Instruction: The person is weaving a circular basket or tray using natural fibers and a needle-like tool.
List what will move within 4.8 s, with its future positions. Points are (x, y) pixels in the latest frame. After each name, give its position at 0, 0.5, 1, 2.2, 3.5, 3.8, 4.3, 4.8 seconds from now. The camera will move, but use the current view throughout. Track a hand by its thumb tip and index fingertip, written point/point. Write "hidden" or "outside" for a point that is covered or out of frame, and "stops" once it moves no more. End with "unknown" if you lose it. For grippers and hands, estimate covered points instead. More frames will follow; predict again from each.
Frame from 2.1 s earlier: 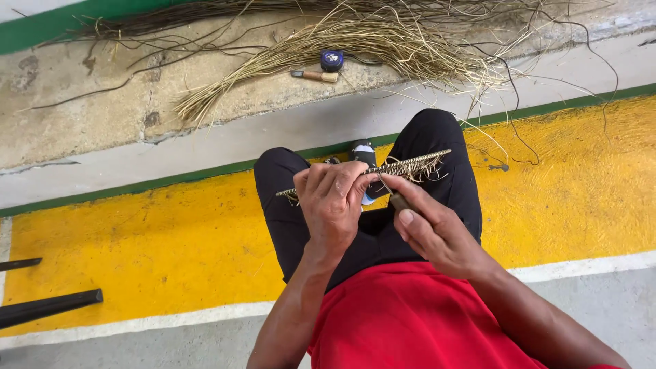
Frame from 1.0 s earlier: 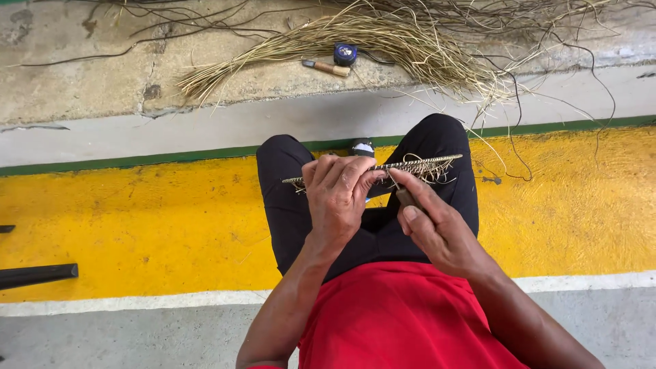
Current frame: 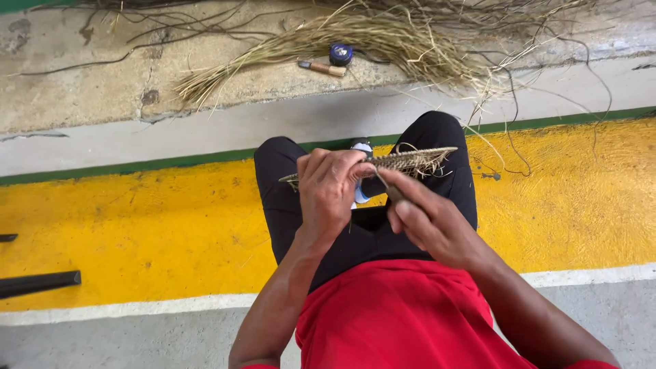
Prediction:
round woven fiber tray: (373, 165) (377, 172) (375, 179) (380, 176) (381, 184) (378, 179) (371, 175) (372, 174)
awl with blue and brown handle: (396, 195) (420, 267) stops
short pale fiber strand: hidden (431, 157) (423, 131) (420, 141) (413, 151) (404, 144) (388, 132) (388, 126)
left hand: (370, 164)/(362, 154) (390, 133)/(393, 121) (391, 144)/(401, 133) (381, 156)/(406, 131) (381, 159)/(407, 136) (378, 161)/(409, 143) (382, 141)/(384, 126) (380, 139)/(386, 132)
right hand: (406, 204)/(387, 176) (449, 216)/(446, 209) (451, 107)/(457, 129) (407, 161)/(421, 152) (400, 159)/(412, 152) (410, 140)/(402, 130) (397, 102)/(389, 99) (386, 112)/(400, 121)

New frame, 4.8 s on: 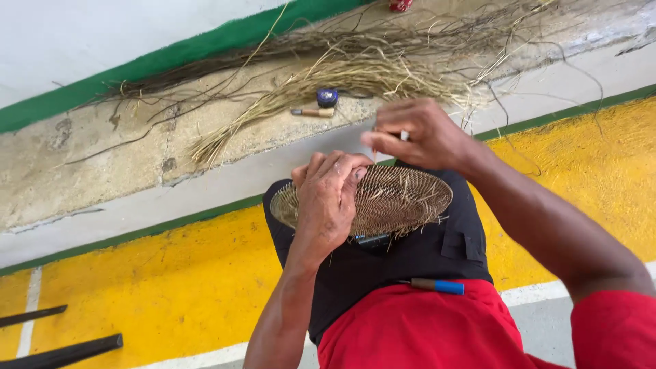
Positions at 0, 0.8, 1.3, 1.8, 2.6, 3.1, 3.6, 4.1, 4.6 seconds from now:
short pale fiber strand: (374, 156) (375, 162) hidden hidden hidden (366, 163) (364, 155) (362, 149) (365, 165)
left hand: (365, 169)/(371, 162) (369, 169)/(371, 152) (364, 179)/(379, 156) (366, 181)/(381, 171) (358, 167)/(363, 160) (361, 166)/(367, 152) (358, 173)/(372, 158) (361, 173)/(366, 161) (360, 171)/(359, 168)
right hand: (371, 144)/(385, 149) (389, 180)/(392, 169) (381, 181)/(387, 166) (372, 158)/(365, 155) (371, 153)/(377, 155) (379, 175)/(381, 163) (369, 170)/(370, 139) (369, 147)/(358, 143) (363, 152)/(377, 155)

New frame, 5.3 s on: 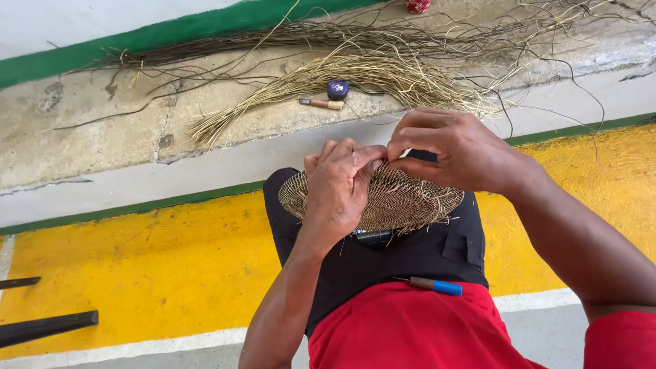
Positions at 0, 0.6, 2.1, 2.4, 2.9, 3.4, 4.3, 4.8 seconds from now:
round woven fiber tray: (373, 198) (376, 201) (381, 202) (376, 203) (337, 145) (376, 183) (387, 188) (387, 187)
awl with blue and brown handle: (433, 285) (433, 285) (433, 285) (433, 285) (423, 287) (394, 214) (397, 237) (398, 242)
short pale fiber strand: (404, 154) hidden (366, 174) hidden hidden hidden hidden hidden
left hand: (378, 163)/(387, 153) (378, 170)/(392, 151) (373, 184)/(364, 180) (364, 168)/(363, 161) (291, 105)/(293, 96) (368, 184)/(368, 172) (374, 200)/(378, 188) (378, 207)/(381, 196)
right hand: (395, 174)/(392, 159) (388, 173)/(394, 159) (376, 180)/(369, 181) (371, 171)/(380, 166) (423, 296)/(411, 275) (396, 224)/(389, 195) (403, 217)/(387, 205) (405, 228)/(389, 213)

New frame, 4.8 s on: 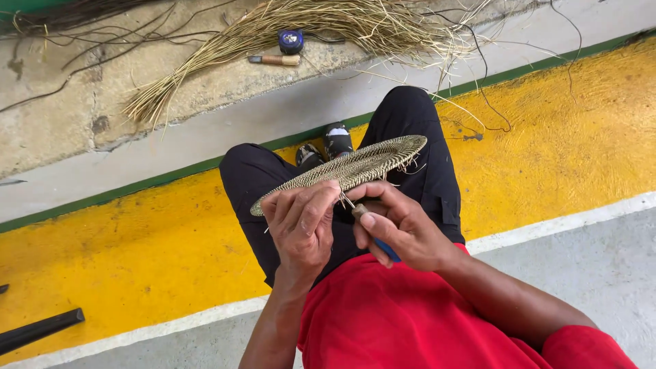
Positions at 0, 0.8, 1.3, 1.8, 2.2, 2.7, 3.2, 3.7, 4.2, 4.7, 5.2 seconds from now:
round woven fiber tray: (342, 173) (344, 180) (333, 186) (325, 206) (324, 196) (322, 193) (321, 198) (317, 201) (321, 195) (326, 200) (326, 204)
awl with blue and brown handle: (369, 222) (388, 261) stops
long pale fiber strand: (456, 106) (450, 105) (485, 139) (348, 162) (381, 126) outside (461, 124) (414, 224) (412, 220) (337, 106) (336, 93)
left hand: (336, 197)/(336, 186) (339, 171)/(336, 164) (339, 169)/(335, 160) (336, 166)/(331, 161) (320, 153)/(318, 151) (329, 162)/(325, 152) (321, 154)/(322, 151) (314, 178)/(323, 164) (317, 183)/(327, 172) (324, 184)/(333, 173) (329, 186)/(336, 176)
right hand: (370, 215)/(352, 199) (475, 104)/(470, 101) (496, 84)/(508, 61) (357, 170)/(351, 172) (515, 123)/(518, 118) (411, 162)/(412, 162) (351, 175)/(350, 175) (353, 165)/(346, 153) (323, 86)/(324, 93) (326, 34)/(332, 57) unknown

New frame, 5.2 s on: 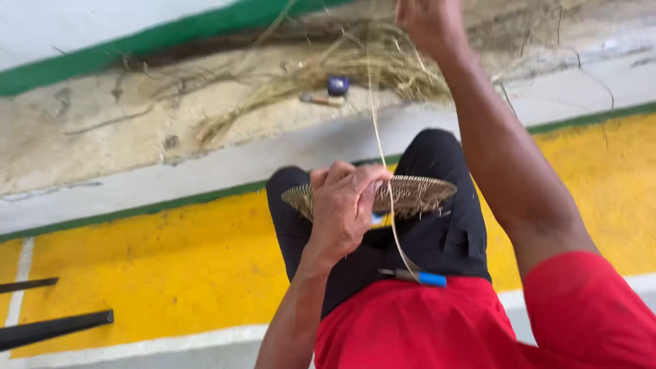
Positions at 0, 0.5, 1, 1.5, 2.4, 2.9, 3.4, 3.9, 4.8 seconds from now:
round woven fiber tray: (377, 197) (380, 195) (378, 193) (390, 187) (385, 189) (385, 187) (388, 186) (374, 193) (366, 186)
long pale fiber strand: (387, 117) (386, 110) (381, 158) (378, 127) (363, 118) (367, 105) (453, 112) (455, 247) (378, 157)
left hand: (381, 182)/(389, 173) (382, 183)/(390, 174) (378, 181)/(384, 173) (382, 180)/(392, 172) (380, 182)/(388, 173) (383, 179)/(388, 170) (388, 170)/(385, 160) (375, 164)/(382, 158) (374, 142)/(374, 140)

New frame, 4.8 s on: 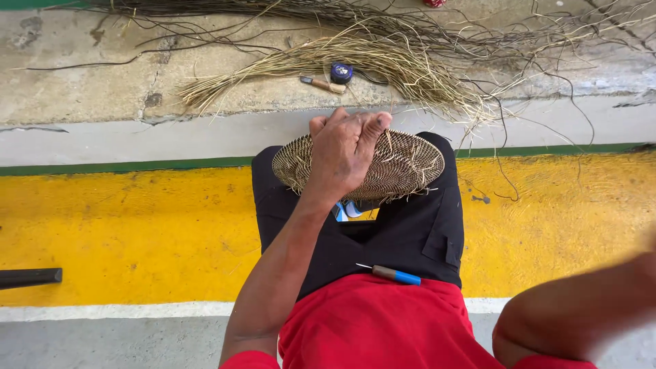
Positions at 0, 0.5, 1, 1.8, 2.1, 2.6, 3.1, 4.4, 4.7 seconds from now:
round woven fiber tray: (371, 167) (374, 172) (376, 172) (379, 178) (378, 180) (376, 175) stops
long pale fiber strand: (390, 138) (378, 115) (335, 182) (341, 260) (318, 283) (380, 194) (386, 155) (456, 23) (452, 134)
left hand: (389, 121)/(386, 122) (393, 150)/(390, 129) (378, 154)/(396, 124) (382, 166)/(399, 156) (381, 172)/(395, 157) (380, 162)/(394, 150) (382, 165)/(394, 156) (394, 152)/(384, 134) (395, 151)/(389, 139)
right hand: (634, 203)/(606, 195) (408, 156)/(415, 153) (420, 153)/(418, 148) (385, 125)/(379, 139) (388, 98)/(384, 121) (388, 119)/(377, 153) (397, 129)/(389, 162) (423, 65)/(415, 70) (502, 145)/(477, 157)

